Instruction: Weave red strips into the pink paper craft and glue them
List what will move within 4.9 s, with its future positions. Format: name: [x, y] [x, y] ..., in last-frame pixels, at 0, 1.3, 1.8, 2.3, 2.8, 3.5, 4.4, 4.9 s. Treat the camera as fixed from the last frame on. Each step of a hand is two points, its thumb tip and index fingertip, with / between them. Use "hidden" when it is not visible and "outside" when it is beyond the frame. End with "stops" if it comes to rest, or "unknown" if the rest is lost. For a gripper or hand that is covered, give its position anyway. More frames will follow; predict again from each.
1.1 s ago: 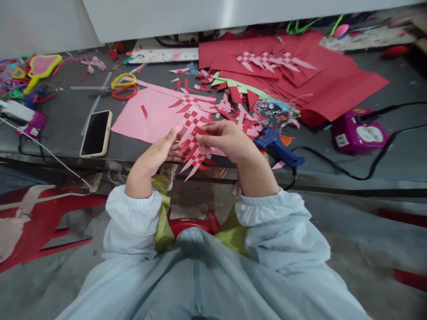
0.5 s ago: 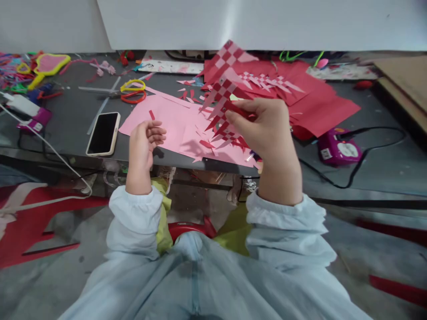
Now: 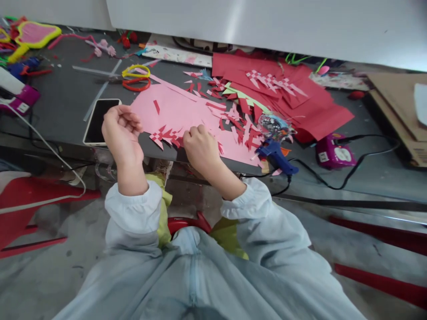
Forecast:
red and pink woven paper craft: [177, 137] [180, 135] [180, 134] [183, 134] [184, 134] [182, 133] [185, 133] [180, 133]
left hand: [114, 109]/[126, 112] [181, 143]/[189, 141] [190, 147]/[194, 138] [193, 147]/[194, 139] [193, 144]/[190, 130] [197, 136]/[186, 136] stops
right hand: [191, 139]/[187, 141] [215, 148]/[208, 149] [215, 149]/[208, 152] [232, 143]/[223, 146] [225, 146]/[218, 142] [222, 146]/[216, 146] [225, 154]/[217, 154] [215, 163]/[204, 159]

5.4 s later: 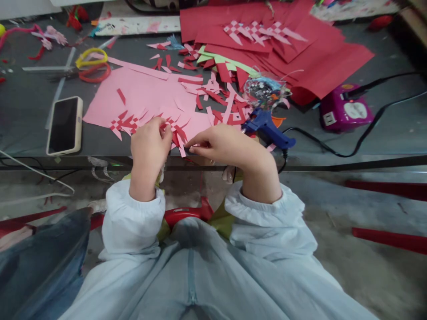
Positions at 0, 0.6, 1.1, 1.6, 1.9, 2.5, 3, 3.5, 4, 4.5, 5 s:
light blue tassel with string: hidden hidden hidden hidden hidden hidden hidden hidden hidden [253, 75] [264, 40]
left hand: [167, 126]/[166, 123] [168, 128]/[167, 120] [170, 127]/[170, 118] [174, 130]/[175, 125] [175, 128]/[177, 123] [171, 126]/[171, 127] [166, 123]/[165, 124] [171, 121]/[170, 120] [238, 74]/[235, 80] [240, 65]/[243, 67] [266, 3]/[259, 12]
right hand: [194, 148]/[186, 150] [193, 151]/[184, 151] [188, 153]/[181, 149] [200, 149]/[206, 157] [248, 121]/[251, 126] [268, 130]/[270, 125] [277, 113]/[275, 120] [289, 99]/[288, 119] [292, 84]/[279, 104] [320, 76]/[302, 100] [320, 77]/[303, 99]

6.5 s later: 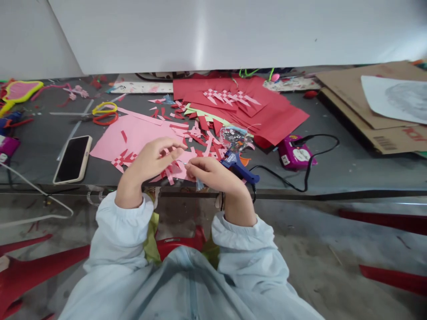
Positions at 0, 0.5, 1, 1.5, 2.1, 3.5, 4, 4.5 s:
light blue tassel with string: [199, 183] [193, 175] [187, 167] [188, 167] [181, 160] [193, 156] [189, 153] [188, 156]
left hand: [186, 150]/[185, 152] [195, 152]/[174, 163] [185, 151]/[161, 163] [181, 153]/[164, 160] [175, 145]/[158, 160] [187, 141]/[170, 156] [182, 139]/[167, 152] [185, 140]/[166, 156]
right hand: [184, 166]/[192, 179] [187, 163]/[193, 173] [194, 173]/[196, 185] [193, 169]/[196, 182] [203, 178]/[206, 179] [243, 150]/[240, 145] [240, 130]/[237, 130] [218, 148]/[223, 154]

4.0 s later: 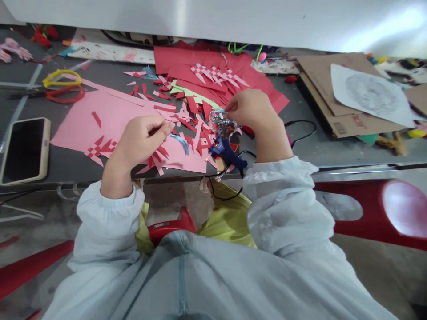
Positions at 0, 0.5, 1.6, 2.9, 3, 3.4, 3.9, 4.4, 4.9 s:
light blue tassel with string: [181, 141] [180, 145] [171, 174] [182, 183] [182, 183] [189, 180] [194, 173] [183, 185] [163, 182]
left hand: [171, 125]/[155, 141] [176, 127]/[154, 146] [158, 167]/[148, 167] [175, 183]/[166, 185] [175, 183]/[163, 184] [161, 170]/[155, 170] [189, 177]/[181, 182] [185, 181]/[179, 185] [159, 182]/[152, 184]
right hand: [228, 115]/[225, 115] [210, 135]/[216, 142] [181, 183]/[184, 193] [182, 188]/[186, 194] [185, 188]/[187, 194] [190, 185]/[197, 195] [197, 179]/[197, 185] [225, 153]/[233, 145] [223, 154]/[231, 149]

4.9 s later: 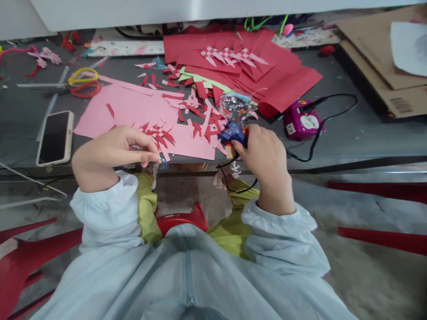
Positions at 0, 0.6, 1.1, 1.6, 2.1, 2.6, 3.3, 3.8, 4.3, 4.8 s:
red and pink woven paper craft: [143, 133] [143, 133] [143, 133] [131, 136] stops
blue hot glue gun: [234, 133] [249, 116] [200, 128] [187, 130] [190, 130] [189, 130] [190, 130] [191, 131] [187, 135] [229, 131]
right hand: [234, 141]/[242, 135] [246, 130]/[243, 136] [202, 134]/[207, 151] [190, 134]/[196, 153] [192, 133]/[196, 153] [189, 134]/[198, 156] [191, 135]/[200, 157] [191, 134]/[195, 154] [185, 141]/[198, 158] [226, 147]/[235, 140]

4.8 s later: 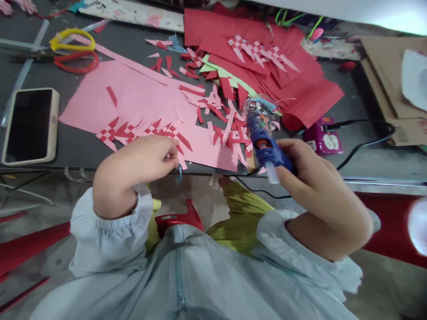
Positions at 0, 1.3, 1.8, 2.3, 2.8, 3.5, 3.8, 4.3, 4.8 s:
light blue tassel with string: [179, 174] [187, 130] [186, 132] [197, 124] [195, 122] [184, 135] stops
blue hot glue gun: [264, 142] [259, 150] stops
left hand: [172, 161]/[170, 169] [179, 127]/[175, 130] [174, 131]/[171, 133] [166, 135]/[173, 131] [188, 130]/[187, 124] [178, 130]/[176, 133] [176, 133]/[173, 136] [174, 136]/[168, 139] [172, 137]/[168, 140]
right hand: [262, 162]/[265, 153] [198, 131]/[196, 135] [197, 133]/[193, 135] [202, 124]/[199, 127] [197, 119]/[195, 124] [192, 133]/[188, 135] [190, 137]/[186, 137] stops

